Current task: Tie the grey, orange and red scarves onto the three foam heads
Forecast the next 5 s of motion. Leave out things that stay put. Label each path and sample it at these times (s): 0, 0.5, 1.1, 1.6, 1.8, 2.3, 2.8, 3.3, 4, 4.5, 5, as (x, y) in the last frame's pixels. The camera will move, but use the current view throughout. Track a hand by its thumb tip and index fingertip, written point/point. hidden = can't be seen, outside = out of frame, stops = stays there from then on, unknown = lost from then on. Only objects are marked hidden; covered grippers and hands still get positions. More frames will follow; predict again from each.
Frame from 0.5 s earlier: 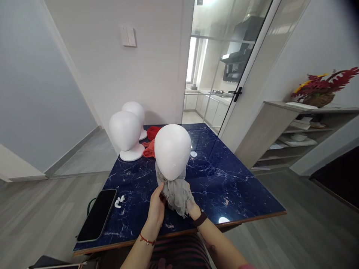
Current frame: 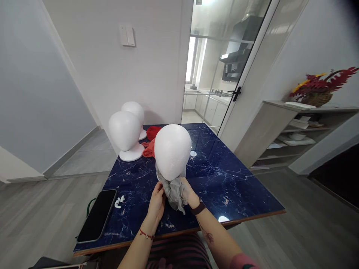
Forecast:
grey scarf: (173, 190) (172, 189) (171, 189) (170, 190) (171, 190) (171, 188) (173, 192) (173, 190) (174, 194) (173, 195) (176, 198)
left hand: (168, 186)/(166, 182) (164, 185)/(162, 182) (165, 185)/(162, 194) (165, 187)/(160, 199) (167, 192)/(167, 195) (157, 186)/(159, 186) (175, 188)/(176, 188) (174, 195)/(169, 185) (159, 168)/(157, 165) (154, 170)/(155, 166) (163, 172)/(164, 169)

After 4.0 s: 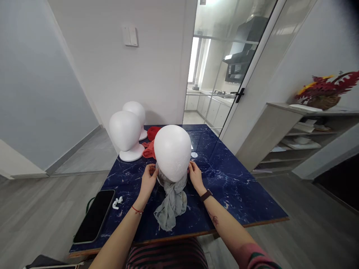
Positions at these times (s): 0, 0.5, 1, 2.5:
white foam head: (173, 153) (172, 153) (173, 156) (198, 116)
grey scarf: (172, 197) (172, 196) (175, 199) (197, 136)
left hand: (158, 169)/(157, 167) (153, 171)/(155, 167) (162, 174)/(164, 171) (184, 162)/(185, 170)
right hand: (189, 163)/(186, 163) (191, 167)/(189, 165) (188, 167)/(186, 166) (206, 129)/(207, 129)

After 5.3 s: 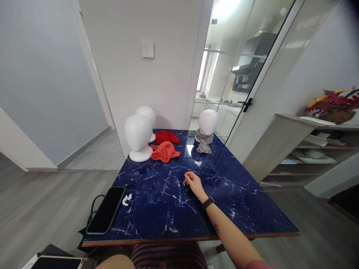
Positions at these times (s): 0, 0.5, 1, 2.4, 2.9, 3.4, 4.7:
white foam head: (138, 135) (138, 135) (138, 135) hidden hidden (176, 160) (174, 161)
orange scarf: (165, 152) (165, 152) (165, 152) (165, 152) (165, 152) (165, 152) (212, 158)
right hand: (185, 174)/(185, 176) (185, 175)/(185, 176) (185, 175)/(184, 177) (184, 174)/(183, 177) (180, 184)/(184, 166) (181, 181)/(181, 168) (210, 156)/(213, 152)

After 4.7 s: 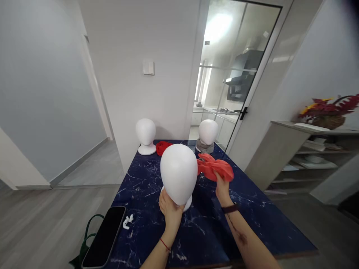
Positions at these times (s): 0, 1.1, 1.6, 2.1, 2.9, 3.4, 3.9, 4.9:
orange scarf: (216, 169) (297, 267) (232, 232) (250, 267) (248, 194) (210, 181) (204, 222) (196, 220)
left hand: (182, 200)/(166, 187) outside/(227, 268) (169, 241)/(175, 242) (148, 259)/(163, 246) (147, 216)/(148, 220) (147, 169)/(150, 164) (167, 207)/(172, 204) (186, 209)/(185, 205)

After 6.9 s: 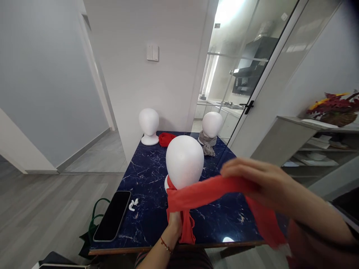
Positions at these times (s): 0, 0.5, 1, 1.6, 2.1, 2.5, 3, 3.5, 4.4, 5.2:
orange scarf: (188, 198) (172, 187) (182, 201) (183, 205) (170, 191) (178, 198) (178, 202) (180, 203) (174, 207) (177, 203)
left hand: (182, 197)/(184, 202) (184, 193)/(189, 195) (185, 195)/(188, 199) (188, 196)/(188, 190) (151, 178)/(153, 178) (176, 195)/(178, 196) (178, 197)/(179, 194) (183, 215)/(183, 201) (165, 203)/(169, 199) (181, 211)/(182, 223)
right hand: (238, 183)/(223, 181) (168, 127)/(170, 128) (203, 166)/(204, 168) (188, 192)/(193, 183) (188, 192)/(194, 185) (188, 193)/(194, 184) (188, 198)/(191, 189) (189, 209)/(186, 202) (182, 211)/(179, 206) (187, 203)/(182, 202)

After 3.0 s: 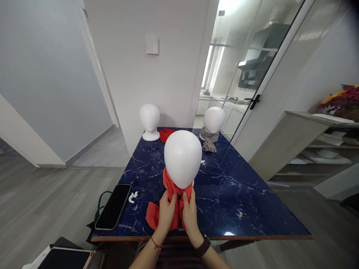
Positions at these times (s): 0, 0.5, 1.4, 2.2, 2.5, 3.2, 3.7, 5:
left hand: (176, 192)/(177, 188) (180, 208)/(180, 195) (163, 197)/(167, 193) (179, 205)/(180, 216) (181, 212)/(184, 215) (180, 203)/(175, 206) (185, 209)/(185, 197) (183, 199)/(183, 195)
right hand: (186, 193)/(190, 184) (186, 202)/(184, 197) (179, 205)/(176, 200) (184, 197)/(180, 196) (177, 207)/(176, 195) (191, 215)/(191, 206) (185, 210)/(182, 204) (186, 210)/(189, 195)

